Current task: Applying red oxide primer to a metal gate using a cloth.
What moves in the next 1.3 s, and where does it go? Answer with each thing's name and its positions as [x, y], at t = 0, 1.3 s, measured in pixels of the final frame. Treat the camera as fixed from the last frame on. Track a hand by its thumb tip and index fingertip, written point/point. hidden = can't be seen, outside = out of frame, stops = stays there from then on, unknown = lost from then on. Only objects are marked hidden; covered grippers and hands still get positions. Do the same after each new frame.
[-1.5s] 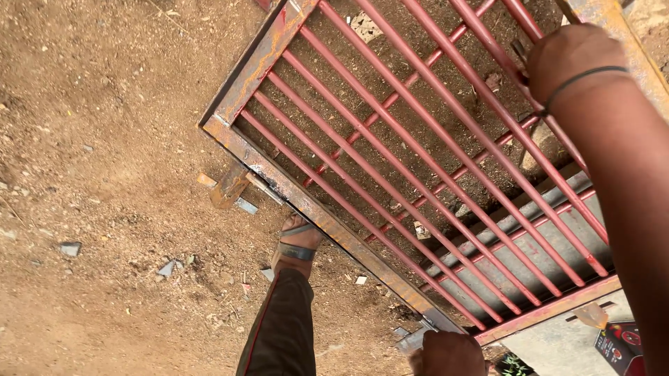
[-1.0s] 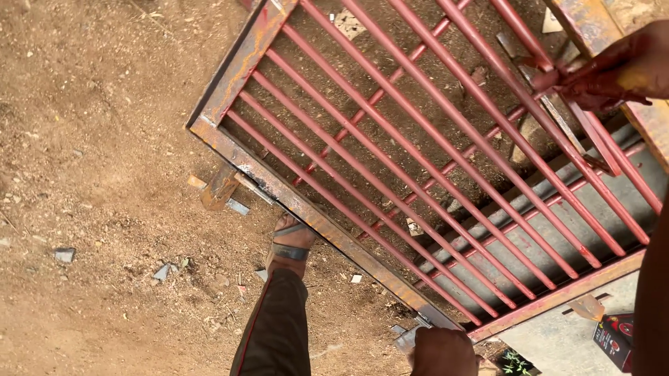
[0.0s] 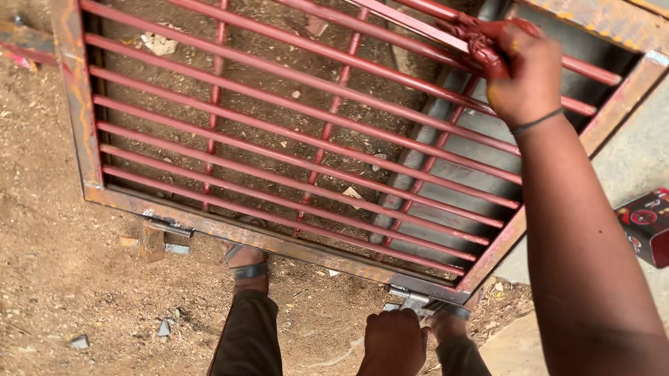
red primer-soaked cloth: [481, 44] [367, 21]
right hand: [484, 51]/[478, 36] [365, 51]/[364, 30]

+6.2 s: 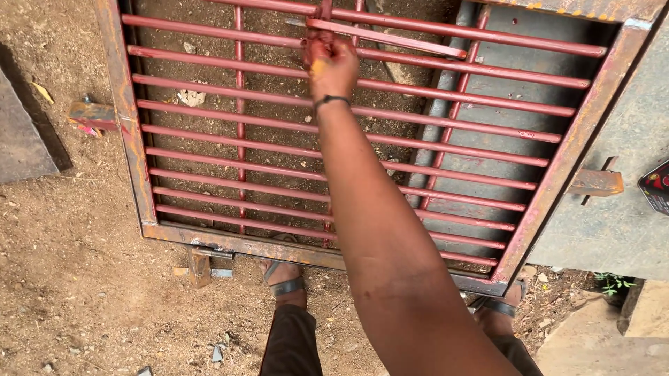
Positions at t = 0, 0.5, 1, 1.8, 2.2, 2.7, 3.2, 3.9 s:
red primer-soaked cloth: [320, 40] [415, 49] [433, 62] [465, 51] [473, 80] [474, 60] [464, 222] [529, 320]
right hand: [315, 50]/[321, 44] [435, 45]/[426, 37] [433, 74]/[440, 55] [458, 84]/[471, 60] [494, 112]/[496, 100] [470, 81]/[475, 67] [478, 221]/[482, 208] [542, 328]/[524, 299]

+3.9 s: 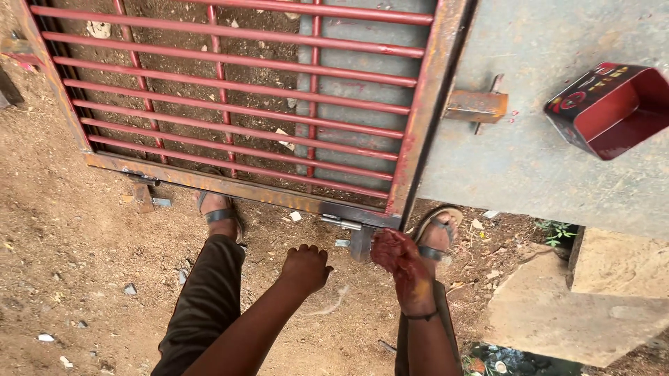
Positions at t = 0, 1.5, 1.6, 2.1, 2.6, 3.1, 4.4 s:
red primer-soaked cloth: [390, 250] [296, 159] [297, 159] [289, 159] [296, 158] [307, 160] [308, 178]
left hand: [331, 271]/[318, 260] [325, 313]/[316, 308] [324, 313]/[316, 308] [318, 311]/[310, 308] stops
right hand: [400, 257]/[390, 230] [295, 162]/[292, 149] [301, 163]/[297, 147] [295, 157]/[289, 143] [304, 156]/[301, 145] [309, 156]/[309, 148] [310, 180]/[308, 167]

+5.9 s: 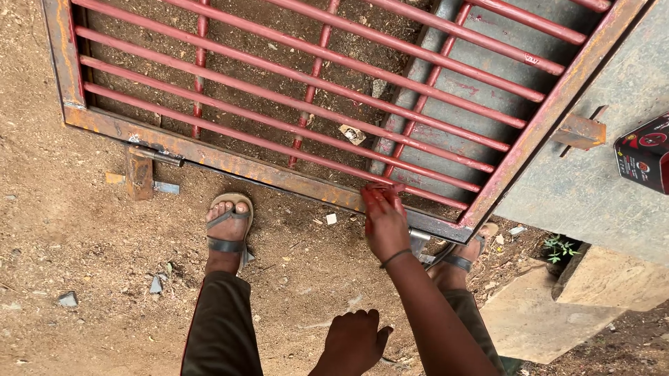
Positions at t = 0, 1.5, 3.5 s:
red primer-soaked cloth: [378, 193] [448, 215] hidden
left hand: [389, 331]/[369, 332] [387, 331]/[369, 329] [267, 228]/[259, 231]
right hand: [375, 214]/[370, 190] [438, 221]/[430, 216] unknown

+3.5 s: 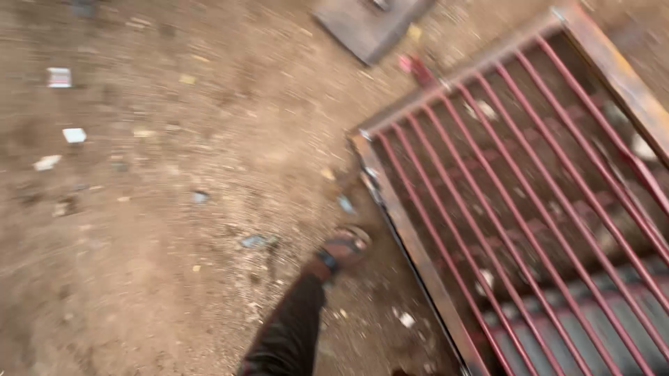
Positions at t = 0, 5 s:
left hand: [403, 330]/[389, 322] outside

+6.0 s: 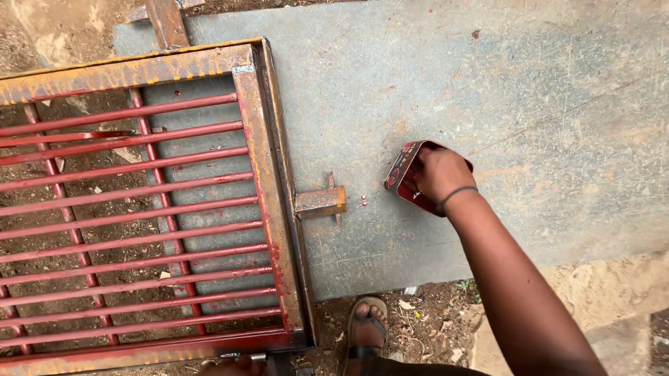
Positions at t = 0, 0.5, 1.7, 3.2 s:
red primer-soaked cloth: [418, 167] [416, 169] hidden [435, 142]
left hand: [261, 369]/[257, 343] [277, 335]/[270, 306] [242, 373]/[241, 342] outside

